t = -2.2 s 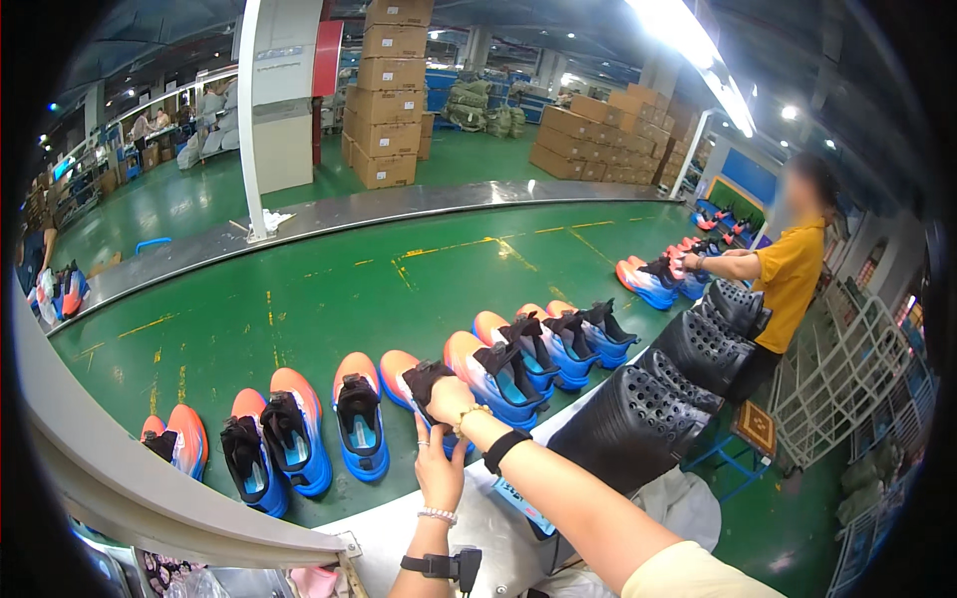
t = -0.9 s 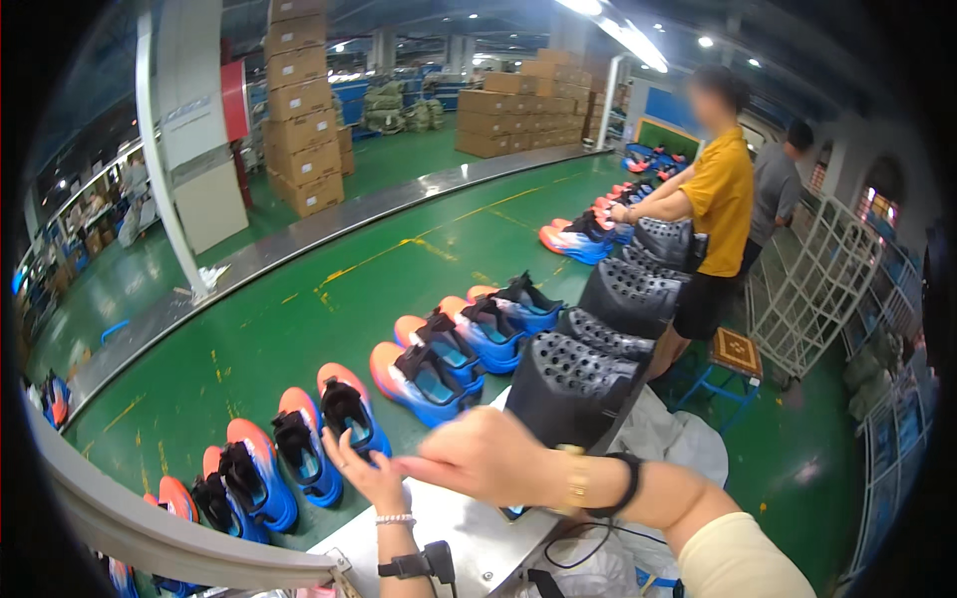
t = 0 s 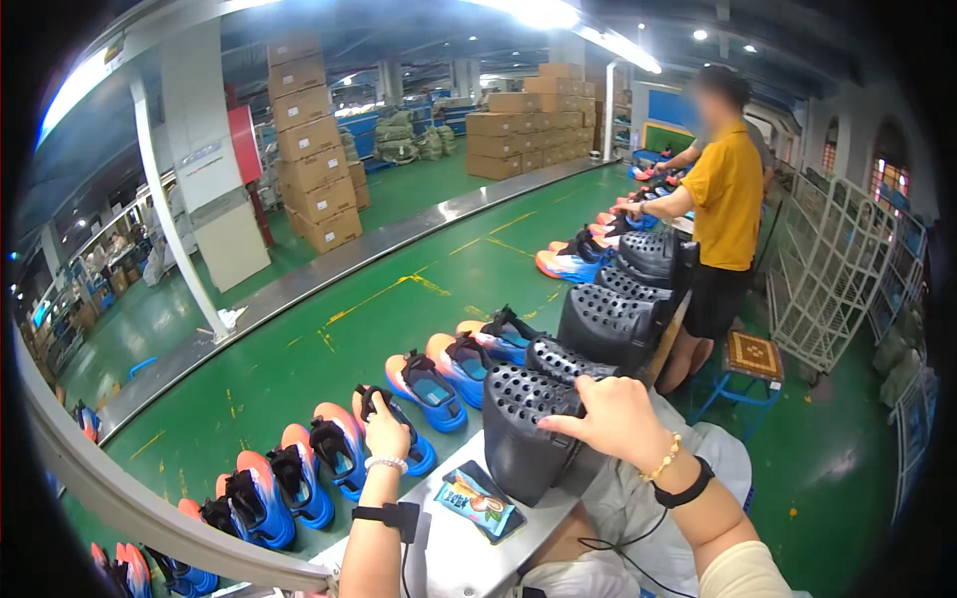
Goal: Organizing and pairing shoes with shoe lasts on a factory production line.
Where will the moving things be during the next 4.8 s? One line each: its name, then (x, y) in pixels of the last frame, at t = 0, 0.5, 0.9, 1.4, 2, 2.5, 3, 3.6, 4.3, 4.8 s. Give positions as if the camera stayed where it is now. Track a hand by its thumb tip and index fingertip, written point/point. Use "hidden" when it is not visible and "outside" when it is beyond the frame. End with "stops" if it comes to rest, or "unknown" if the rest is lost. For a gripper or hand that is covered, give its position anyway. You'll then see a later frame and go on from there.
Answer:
black perforated shoe last: (534, 396) (515, 361) (396, 423) hidden hidden hidden hidden hidden hidden hidden
black perforated shoe last: (571, 360) (571, 360) (571, 360) (571, 360) (571, 360) (581, 350) (586, 354) (585, 358) (413, 410) hidden
orange and blue sneaker: (392, 429) (337, 454) (337, 454) (337, 454) (337, 454) (339, 450) (336, 450) (318, 469) stops
orange and blue sneaker: (428, 392) (428, 392) (394, 434) (381, 426) (382, 424) (381, 440) (378, 441) (361, 449) stops
orange and blue sneaker: (464, 368) (464, 368) (464, 368) (464, 368) (464, 368) (464, 368) (464, 368) (464, 368) (412, 420) (405, 414)
left hand: (402, 427)/(376, 393) (360, 467)/(360, 453) (406, 465)/(381, 448) (413, 470)/(397, 453) (389, 463)/(375, 451) (372, 440)/(354, 414) (371, 441)/(352, 424) (436, 429)/(415, 411) (429, 454)/(408, 431) (428, 450)/(415, 436)
right hand: (542, 428)/(592, 405) (524, 400)/(586, 381) (405, 435)/(427, 410) (390, 429)/(398, 429) (399, 478)/(394, 462) (592, 362)/(600, 339) (596, 377)/(609, 337) (600, 389)/(613, 352) (428, 431)/(447, 400) (401, 420)/(409, 410)

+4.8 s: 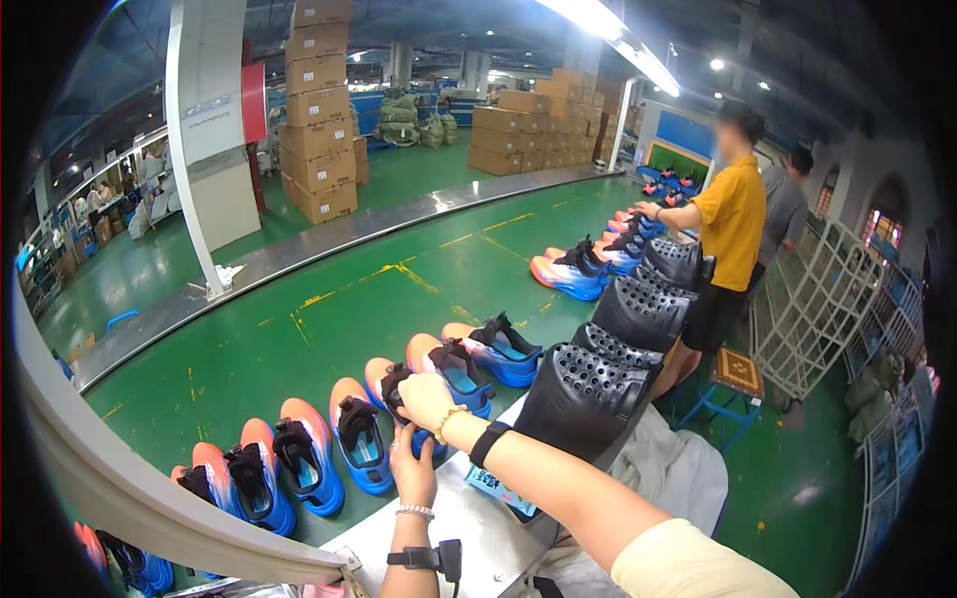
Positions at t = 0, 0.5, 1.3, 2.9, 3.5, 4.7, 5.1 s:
black perforated shoe last: (595, 378) (595, 378) (595, 378) (628, 338) (429, 391) hidden hidden
orange and blue sneaker: (398, 401) (390, 398) (385, 399) (370, 412) (370, 412) hidden hidden
orange and blue sneaker: (452, 371) (452, 371) (452, 371) (452, 371) (423, 401) (412, 401) (410, 404)
left hand: (429, 444)/(415, 427) (428, 449)/(411, 432) (427, 446)/(412, 434) (428, 392)/(426, 385) (440, 436)/(417, 414) (394, 418)/(371, 392) (402, 409)/(383, 383)
right hand: (401, 409)/(410, 398) (399, 398)/(403, 401) (387, 400)/(397, 398) (635, 372)/(670, 359) (422, 398)/(441, 381) (656, 337)/(659, 322) (643, 361)/(652, 329)

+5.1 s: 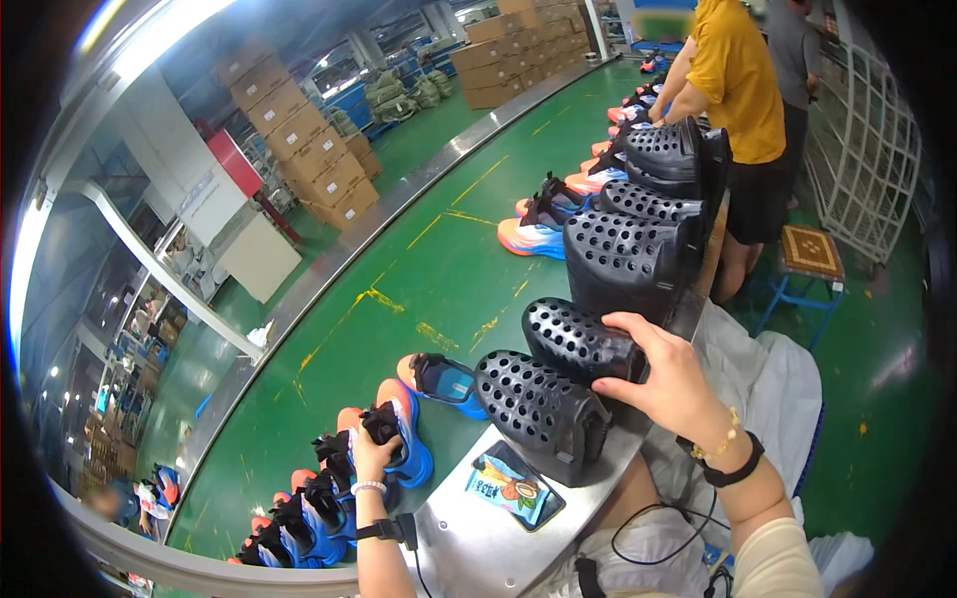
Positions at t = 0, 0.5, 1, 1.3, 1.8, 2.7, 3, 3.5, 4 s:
light blue snack packet: (508, 490) (508, 490) (508, 490) (508, 490) (508, 490) (508, 490) (506, 481) (502, 464) (526, 467)
black perforated shoe last: (582, 341) (590, 341) (597, 304) (422, 449) (406, 408) hidden hidden hidden hidden
orange and blue sneaker: (402, 434) (405, 430) (384, 444) stops
orange and blue sneaker: (444, 383) (444, 383) (444, 383) (432, 396) (414, 416) (409, 410) (410, 413) (405, 433) (405, 433)
left hand: (399, 438)/(375, 418) (398, 443)/(377, 419) (402, 416)/(381, 396) (470, 423)/(452, 413) (451, 444)/(431, 429) (450, 440)/(434, 433) (455, 448)/(437, 440) (423, 451)/(400, 438) (489, 469)/(487, 464)
right hand: (602, 382)/(616, 319) (613, 388)/(633, 328) (621, 382)/(646, 303) (467, 504)/(477, 427) (405, 424)/(419, 404) (416, 410)/(429, 400) (408, 404)/(419, 404) (465, 510)/(471, 492) (549, 495)/(567, 479)

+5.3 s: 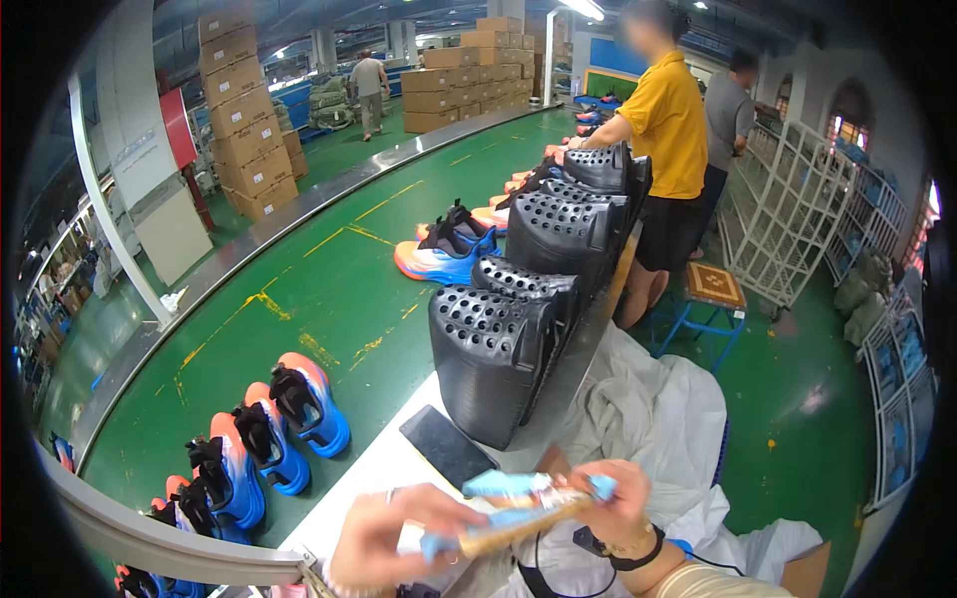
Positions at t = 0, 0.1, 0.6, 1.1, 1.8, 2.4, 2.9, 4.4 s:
light blue snack packet: (519, 510) (546, 556) (631, 572) (602, 555) (579, 537) (620, 525) (625, 511) (476, 396)
left hand: (449, 558)/(454, 535) outside/(493, 597) outside outside outside/(496, 591) outside outside/(515, 585) (428, 389)/(426, 376)
right hand: (549, 503)/(561, 485) (610, 544)/(614, 531) (652, 577)/(622, 564) (637, 558)/(617, 547) (634, 522)/(620, 517) (648, 509)/(636, 510) (651, 493)/(639, 490) (503, 409)/(513, 412)

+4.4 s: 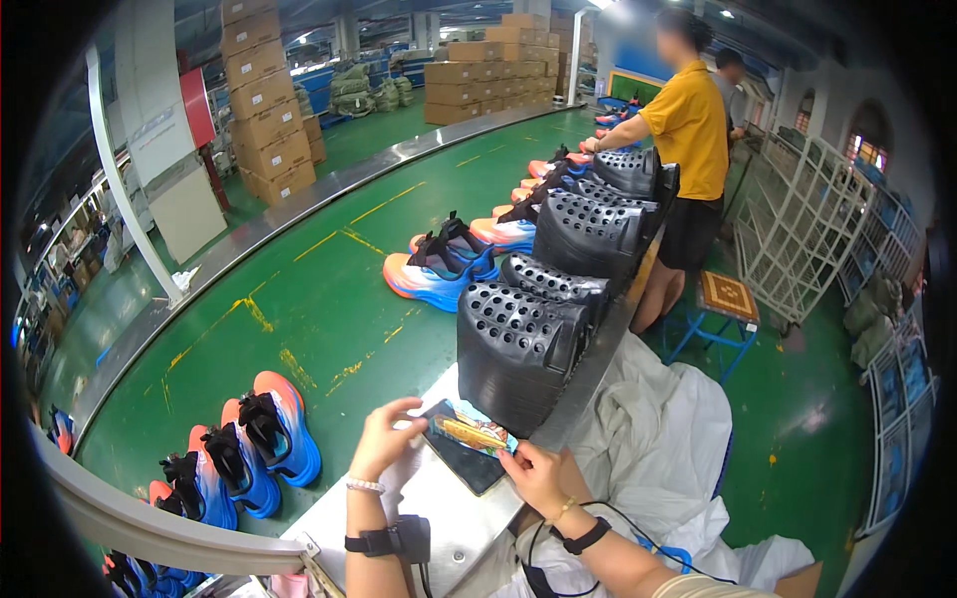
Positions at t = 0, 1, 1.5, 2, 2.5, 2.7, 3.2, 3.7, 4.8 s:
light blue snack packet: (474, 429) (536, 419) (569, 409) (568, 407) (572, 403) (557, 404) (504, 422) (502, 396) (492, 410)
left hand: (419, 423)/(419, 407) (408, 422)/(419, 413) (445, 437)/(420, 402) (509, 439)/(454, 385) (388, 399)/(387, 390) (364, 399)/(349, 381) (396, 392)/(383, 374) (379, 385)/(384, 373) (373, 379)/(385, 376)
right hand: (500, 453)/(511, 456) (569, 445)/(573, 438) (596, 435)/(601, 429) (597, 427)/(601, 421) (605, 424)/(606, 416) (593, 426)/(594, 417) (535, 440)/(540, 430) (526, 420)/(533, 415) (521, 427)/(524, 415)

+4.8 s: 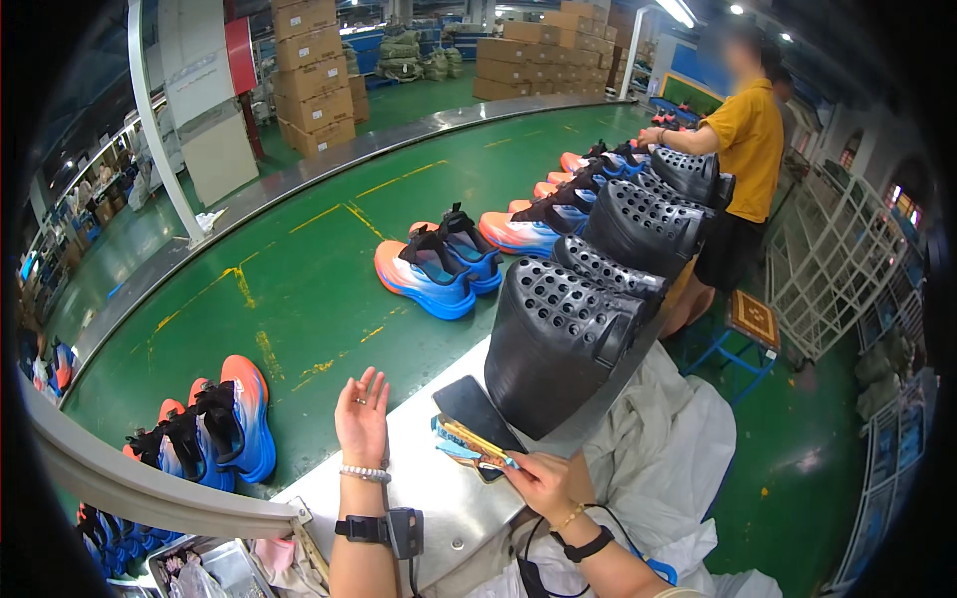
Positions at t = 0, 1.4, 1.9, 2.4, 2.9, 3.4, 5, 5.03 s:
light blue snack packet: (474, 444) (478, 434) (486, 429) (490, 420) (509, 404) stops
black perforated shoe last: (570, 303) (570, 303) (570, 303) (570, 303) (570, 303) (570, 303) (592, 278) (593, 281)
left hand: (346, 382)/(360, 381) (343, 371)/(361, 403) (391, 380)/(375, 371) (389, 366)/(379, 347) (370, 357)/(390, 337) (374, 354)/(388, 361) (419, 303)/(399, 255) (417, 306)/(397, 257)
right hand: (504, 467)/(510, 455) (498, 466)/(519, 479) (508, 457)/(528, 472) (515, 451)/(532, 466) (432, 380)/(431, 392) (425, 409)/(414, 396) (625, 303)/(661, 292) (624, 302)/(660, 291)

